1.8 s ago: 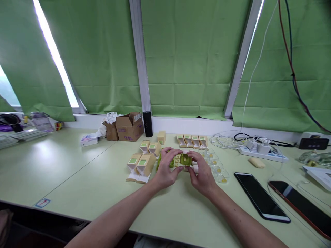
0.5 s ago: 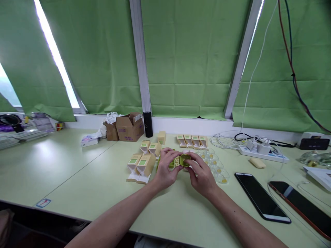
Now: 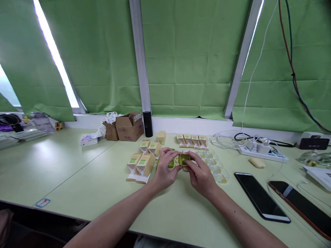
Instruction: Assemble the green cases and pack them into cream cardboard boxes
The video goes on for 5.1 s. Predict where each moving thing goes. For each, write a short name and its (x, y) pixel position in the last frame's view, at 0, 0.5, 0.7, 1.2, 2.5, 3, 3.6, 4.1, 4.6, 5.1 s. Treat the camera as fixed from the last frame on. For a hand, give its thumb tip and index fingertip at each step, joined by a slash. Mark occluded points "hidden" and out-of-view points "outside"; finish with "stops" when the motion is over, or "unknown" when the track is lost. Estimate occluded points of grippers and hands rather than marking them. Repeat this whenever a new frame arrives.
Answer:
green plastic case: (184, 160) (184, 159) (184, 158) (185, 159) (184, 159) (184, 161) (176, 155) stops
white plastic insert: (195, 168) (195, 168) (195, 168) (195, 168) (195, 168) (195, 168) (194, 168) (195, 167) (189, 158) (190, 159)
left hand: (182, 164)/(183, 155) (182, 164)/(182, 154) (182, 164)/(182, 153) (179, 160)/(181, 156) (181, 164)/(182, 154) (181, 166)/(185, 156) (178, 162)/(174, 151) (179, 163)/(174, 151) stops
right hand: (189, 165)/(182, 161) (189, 166)/(182, 159) (189, 166)/(184, 158) (190, 162)/(188, 160) (187, 166)/(187, 157) (187, 167)/(186, 157) (198, 169)/(193, 165) (199, 169)/(196, 167) (192, 158)/(189, 155) (191, 160)/(191, 155)

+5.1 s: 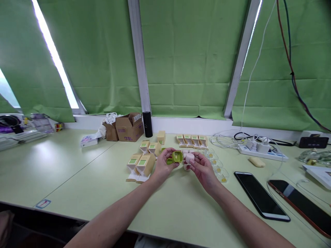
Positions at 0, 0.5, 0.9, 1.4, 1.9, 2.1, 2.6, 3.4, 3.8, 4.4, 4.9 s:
green plastic case: (177, 156) (178, 157) (178, 157) (180, 160) (182, 161) (182, 162) (181, 157) stops
white plastic insert: (190, 158) (190, 160) (190, 157) (187, 160) (187, 161) (187, 161) (186, 157) (185, 163) (185, 164) (182, 162) (183, 162)
left hand: (180, 164)/(175, 152) (179, 164)/(176, 152) (177, 164)/(176, 152) (179, 167)/(181, 155) (183, 169)/(183, 156) (184, 169)/(183, 157) (184, 162)/(183, 153) (184, 161)/(187, 151) (184, 162)/(186, 152) stops
right hand: (190, 159)/(191, 155) (188, 160)/(190, 156) (189, 158)/(189, 153) (186, 159)/(185, 158) (186, 160)/(185, 161) (186, 159)/(185, 163) (188, 157)/(185, 162) (188, 165)/(183, 156) (185, 167)/(180, 156) stops

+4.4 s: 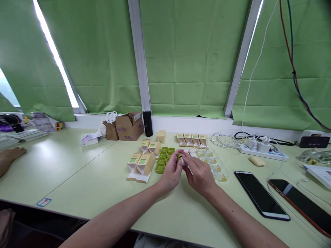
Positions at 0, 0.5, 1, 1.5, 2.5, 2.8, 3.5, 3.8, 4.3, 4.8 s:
white plastic insert: (183, 161) (183, 161) (182, 160) (182, 160) (182, 160) (183, 160) (187, 154) (188, 154) (187, 155) (183, 154)
right hand: (186, 164)/(179, 155) (186, 164)/(180, 154) (186, 165)/(181, 155) (186, 165)/(181, 156) (186, 165)/(182, 155) (188, 165)/(184, 153) (188, 160)/(189, 152) (190, 157)/(188, 153) (191, 155)/(188, 163) (190, 156)/(189, 162)

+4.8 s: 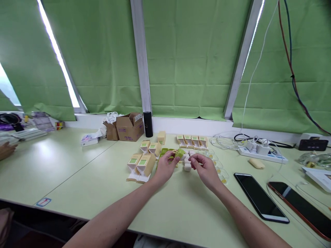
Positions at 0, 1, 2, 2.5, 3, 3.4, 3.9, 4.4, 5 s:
green plastic case: (180, 153) (174, 149) (172, 149) (174, 150) (176, 152) (180, 154) (181, 156) (181, 158) (181, 160)
white plastic insert: (183, 155) (178, 152) (176, 151) (178, 153) (180, 155) (183, 157) (184, 159) hidden hidden
clear plastic cover with yellow sticker: hidden (205, 175) (188, 160) (184, 162) stops
left hand: (181, 156)/(180, 155) (172, 150)/(176, 157) (170, 149)/(174, 157) (174, 151)/(176, 158) (177, 152)/(177, 160) (181, 155)/(180, 160) (183, 157)/(181, 159) stops
right hand: (190, 158)/(189, 163) (211, 178)/(208, 179) (186, 163)/(188, 154) (183, 163)/(186, 156) (185, 166)/(188, 154) (186, 162)/(188, 155) (184, 163)/(185, 154) (182, 165)/(185, 155) (181, 166)/(185, 156)

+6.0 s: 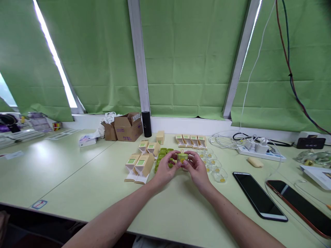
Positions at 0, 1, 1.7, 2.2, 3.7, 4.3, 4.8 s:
green plastic case: (183, 158) (187, 155) (180, 157) (180, 159) (183, 173) stops
clear plastic cover with yellow sticker: (183, 155) (188, 160) (183, 157) (185, 160) (183, 179) stops
left hand: (182, 162)/(181, 154) (181, 162)/(180, 154) (184, 164)/(179, 151) (185, 167)/(181, 153) (184, 185)/(183, 171) (178, 154)/(180, 152) (179, 153)/(182, 152)
right hand: (183, 160)/(185, 154) (194, 155)/(190, 152) (184, 161)/(190, 150) (183, 165)/(187, 151) (193, 159)/(193, 150) (193, 159)/(193, 152) (192, 159)/(191, 153)

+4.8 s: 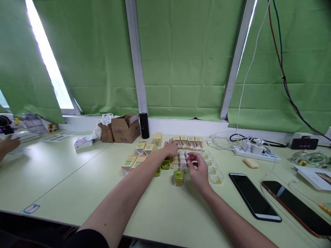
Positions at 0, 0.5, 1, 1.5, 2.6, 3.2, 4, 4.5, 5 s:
cream cardboard box: (177, 141) (176, 140) (166, 132) (180, 137) (179, 153) (174, 165) (174, 158) (173, 153) (174, 154)
left hand: (176, 154)/(179, 153) (176, 150)/(178, 146) (168, 142)/(173, 135) (170, 163)/(181, 156) (174, 163)/(170, 149) (168, 164)/(169, 158) unknown
right hand: (188, 160)/(188, 155) (188, 161)/(187, 156) (188, 159)/(188, 155) (190, 152)/(190, 148) (183, 162)/(182, 151) (186, 163)/(186, 151) (186, 162)/(186, 152) (183, 166)/(182, 153) (183, 165)/(179, 155)

